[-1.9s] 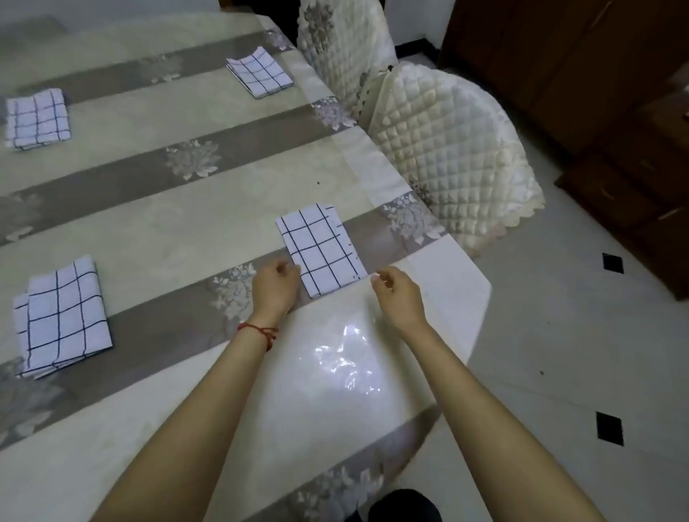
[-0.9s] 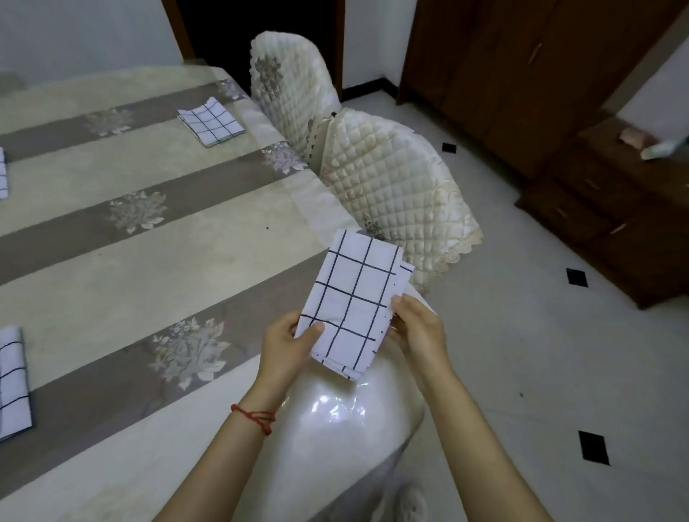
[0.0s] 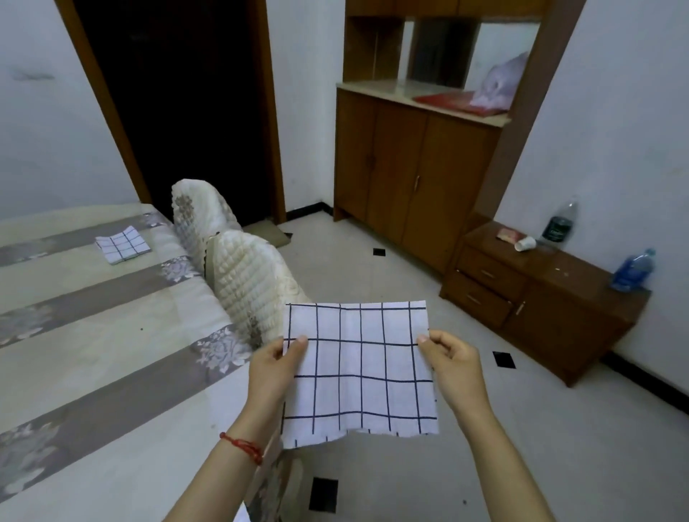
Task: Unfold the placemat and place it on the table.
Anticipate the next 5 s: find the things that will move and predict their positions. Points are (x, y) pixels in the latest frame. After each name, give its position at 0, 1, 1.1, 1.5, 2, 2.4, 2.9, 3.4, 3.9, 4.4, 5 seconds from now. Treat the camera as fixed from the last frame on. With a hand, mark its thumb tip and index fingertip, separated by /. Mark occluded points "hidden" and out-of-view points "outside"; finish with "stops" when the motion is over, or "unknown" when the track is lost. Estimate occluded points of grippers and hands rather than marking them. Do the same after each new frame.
white checked cloth placemat: (360, 371) (362, 226) (358, 219) (374, 200) (321, 201) (298, 199) (242, 197) (222, 208) (227, 214) (205, 216) (209, 228)
left hand: (306, 335)/(309, 352) (336, 185)/(342, 186) (326, 180)/(330, 179) (356, 177)/(360, 189) (281, 195)/(290, 208) (278, 160)/(266, 146) (187, 134)/(195, 142) (139, 174)/(100, 164) (169, 172)/(162, 171) (123, 177)/(137, 184) (132, 193)/(147, 200)
right hand: (418, 334)/(409, 337) (376, 210)/(382, 222) (373, 202)/(375, 212) (354, 184)/(368, 185) (327, 172)/(342, 180) (272, 151)/(269, 150) (266, 159)/(281, 164) (199, 152)/(210, 153) (166, 182)/(176, 187) (145, 184)/(162, 183) (146, 211)/(159, 202)

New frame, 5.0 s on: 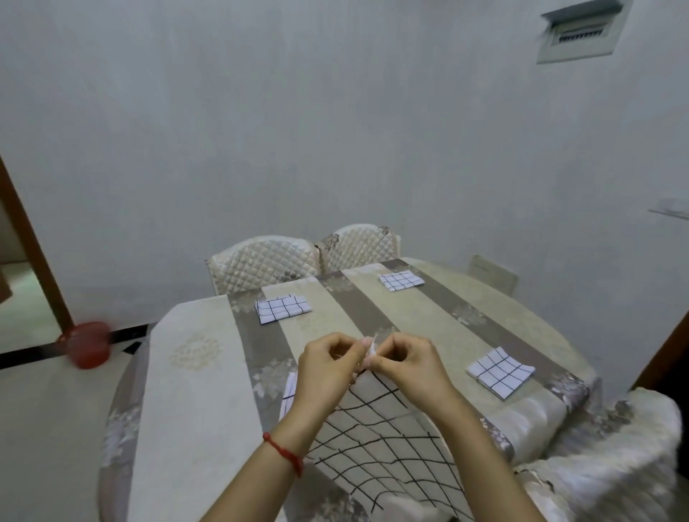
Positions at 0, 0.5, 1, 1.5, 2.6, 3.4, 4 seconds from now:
white checked cloth placemat: (379, 447) (389, 450) (379, 434) (373, 440) (335, 374) (310, 354) (326, 326)
left hand: (370, 336)/(370, 352) (377, 350)/(383, 363) (382, 363)/(385, 355) (362, 353)/(373, 354) (230, 323)/(236, 325) (193, 340)/(205, 340) (217, 367)/(221, 369)
right hand: (359, 358)/(374, 365) (364, 371)/(389, 370) (373, 344)/(391, 355) (379, 345)/(367, 353) (433, 301)/(427, 306) (391, 267)/(384, 271) (430, 324)/(426, 314)

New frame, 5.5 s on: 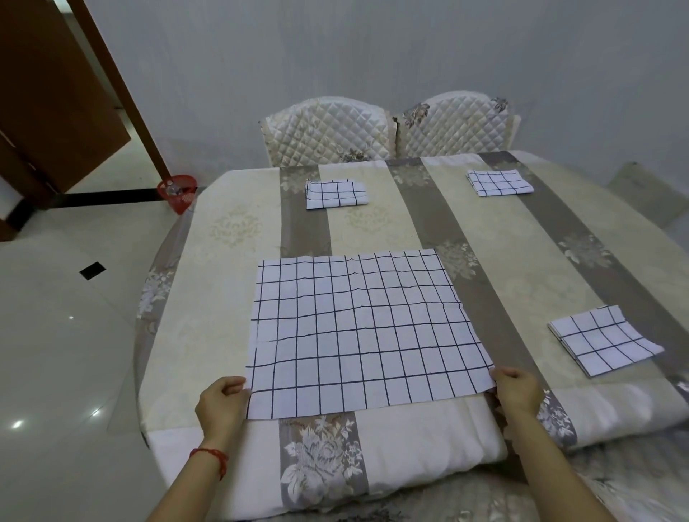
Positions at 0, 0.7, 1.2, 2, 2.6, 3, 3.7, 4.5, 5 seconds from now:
white checked cloth placemat: (605, 340) (605, 340) (605, 340) (605, 340) (605, 340) (605, 340) (605, 340) (582, 348) (631, 306)
left hand: (246, 392)/(245, 380) (341, 314)/(335, 296) (328, 327)/(311, 310) (322, 323)/(294, 306) (311, 287)/(290, 272) (325, 340)/(305, 320) (528, 340)/(506, 331) (582, 344)/(588, 345) (674, 278)/(685, 285)
right hand: (493, 372)/(490, 375) (360, 319)/(366, 297) (370, 306)/(383, 287) (411, 331)/(424, 310) (413, 330)/(427, 310) (414, 331)/(427, 311) (572, 317)/(567, 308) (639, 351)/(634, 345) outside

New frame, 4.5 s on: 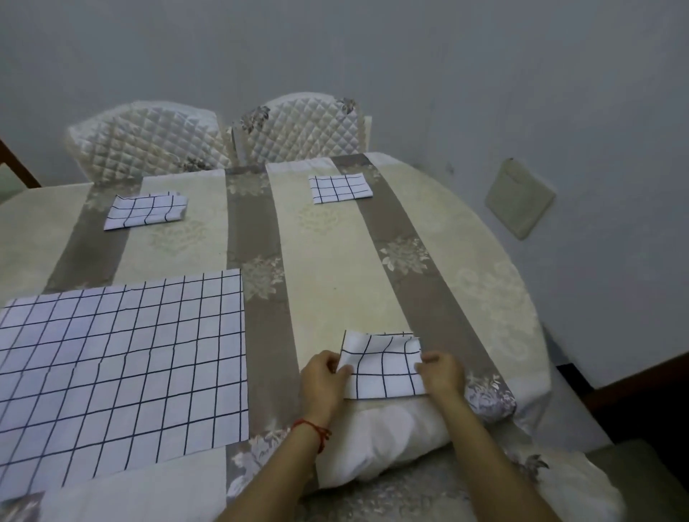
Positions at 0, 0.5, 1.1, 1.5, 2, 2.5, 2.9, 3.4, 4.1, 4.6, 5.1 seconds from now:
white checked cloth placemat: (381, 365) (369, 324) (362, 309) (476, 323) (410, 317) (488, 367) (489, 381) (458, 366) (431, 357) (423, 354) (398, 294)
left hand: (350, 367)/(344, 370) (347, 300)/(345, 310) (311, 262)/(313, 278) (460, 283)/(470, 276) (382, 194)/(388, 222) (488, 257)/(471, 249) (488, 269)/(501, 287) (473, 247)/(498, 274) (475, 263)/(468, 265) (441, 244)/(451, 262) (284, 198)/(289, 208)
right hand: (417, 366)/(420, 358) (412, 319)/(436, 290) (453, 284)/(460, 295) (479, 252)/(464, 260) (580, 291)/(604, 321) (489, 266)/(532, 294) (487, 298)/(507, 321) (509, 254)/(487, 281) (466, 245)/(456, 257) (456, 234)/(453, 258) (541, 210)/(536, 230)

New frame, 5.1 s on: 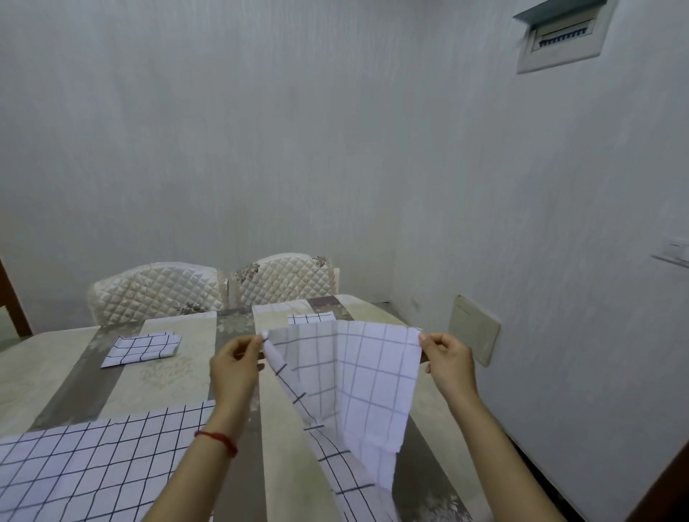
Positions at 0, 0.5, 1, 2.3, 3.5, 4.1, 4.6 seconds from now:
white checked cloth placemat: (347, 404) (329, 400) (317, 331) (336, 439) (338, 448) (336, 449) (339, 454)
left hand: (264, 332)/(267, 339) (221, 320)/(223, 322) (207, 269)/(213, 271) (246, 485)/(238, 492) (245, 506)/(237, 503) (240, 509)/(233, 504) (295, 457)/(287, 440)
right hand: (422, 334)/(418, 347) (436, 316)/(432, 323) (436, 278)/(432, 281) (445, 444)/(449, 442) (445, 454)/(448, 461) (442, 449)/(446, 456) (382, 423)/(380, 420)

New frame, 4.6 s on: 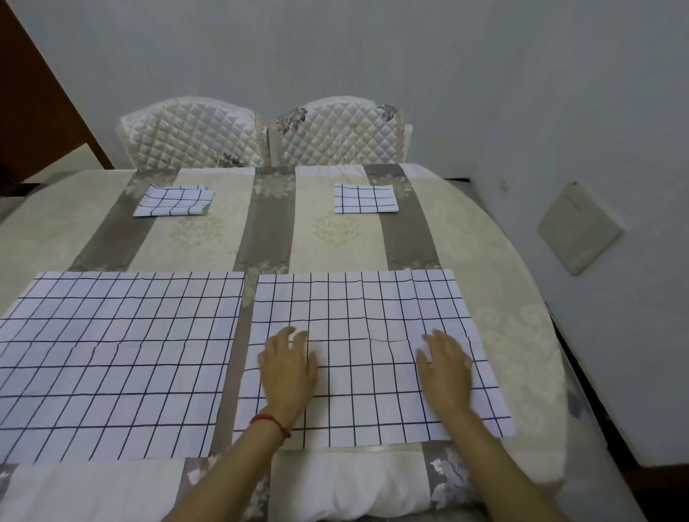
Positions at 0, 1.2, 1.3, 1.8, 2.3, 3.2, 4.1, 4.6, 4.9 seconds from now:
left hand: (312, 361)/(305, 340) (335, 300)/(315, 282) (349, 308)/(335, 291) (322, 329)/(302, 311) (410, 356)/(402, 347) outside (637, 323)/(628, 329) (565, 263)/(576, 267) (519, 234)/(528, 236)
right hand: (424, 348)/(423, 340) (428, 300)/(439, 286) (417, 297)/(426, 288) (439, 327)/(449, 322) (502, 357)/(506, 330) outside outside (661, 244)/(650, 248) (594, 208)/(587, 213)

